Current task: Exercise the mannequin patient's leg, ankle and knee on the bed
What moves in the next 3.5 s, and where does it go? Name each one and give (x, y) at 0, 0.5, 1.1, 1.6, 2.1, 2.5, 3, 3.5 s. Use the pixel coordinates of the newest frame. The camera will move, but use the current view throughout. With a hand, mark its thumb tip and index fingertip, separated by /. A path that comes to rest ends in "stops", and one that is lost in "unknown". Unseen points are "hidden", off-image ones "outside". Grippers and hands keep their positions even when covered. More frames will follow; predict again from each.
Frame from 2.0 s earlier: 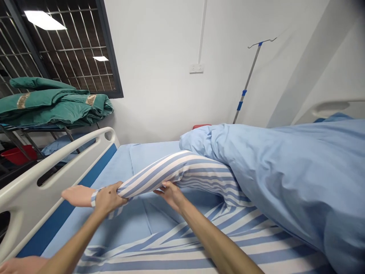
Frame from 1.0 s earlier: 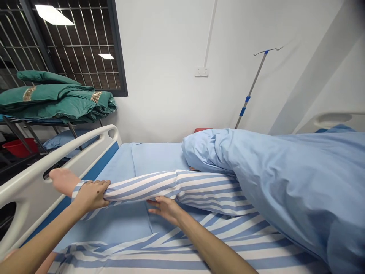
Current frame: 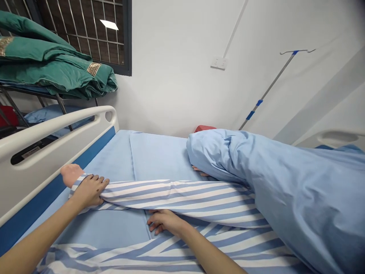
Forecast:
mannequin leg in striped pajamas: (163, 260) (163, 260) (161, 271) (160, 267) (162, 265) (160, 264) (159, 272) (166, 273)
left hand: (100, 195)/(108, 184) (103, 249)/(115, 217) outside/(92, 267) outside/(90, 267) outside/(89, 270) outside/(91, 266) outside outside
right hand: (151, 220)/(149, 216) (151, 238)/(144, 227) outside outside outside outside outside outside

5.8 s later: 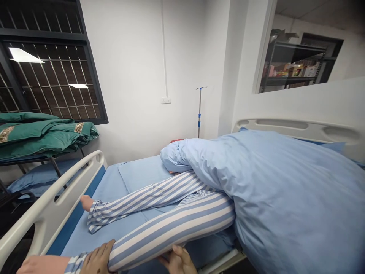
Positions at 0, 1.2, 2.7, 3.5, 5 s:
mannequin leg in striped pajamas: (165, 231) (168, 219) (173, 204) (156, 231) (156, 241)
right hand: (177, 246)/(170, 236) (174, 235)/(173, 233) (178, 219)/(178, 217) (165, 238)/(164, 238) outside/(113, 273)

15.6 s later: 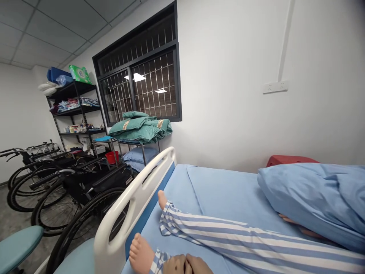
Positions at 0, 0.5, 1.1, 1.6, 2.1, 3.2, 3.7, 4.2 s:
mannequin leg in striped pajamas: (242, 241) (242, 241) (242, 241) (242, 241) (246, 242) (249, 246) (252, 250) (252, 255)

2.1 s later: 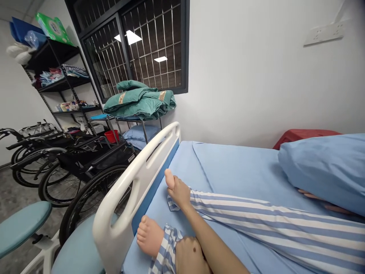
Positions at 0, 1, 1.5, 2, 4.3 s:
mannequin leg in striped pajamas: (262, 218) (266, 222) (268, 225) (269, 230) (276, 234)
left hand: (188, 240)/(188, 242) (204, 253)/(201, 255) (195, 241)/(196, 241) (181, 206)/(187, 209) (162, 209)/(170, 217)
right hand: (171, 189)/(173, 181) (171, 194)/(173, 185) (184, 207)/(185, 198) (184, 219)/(179, 206) (186, 211)/(184, 204)

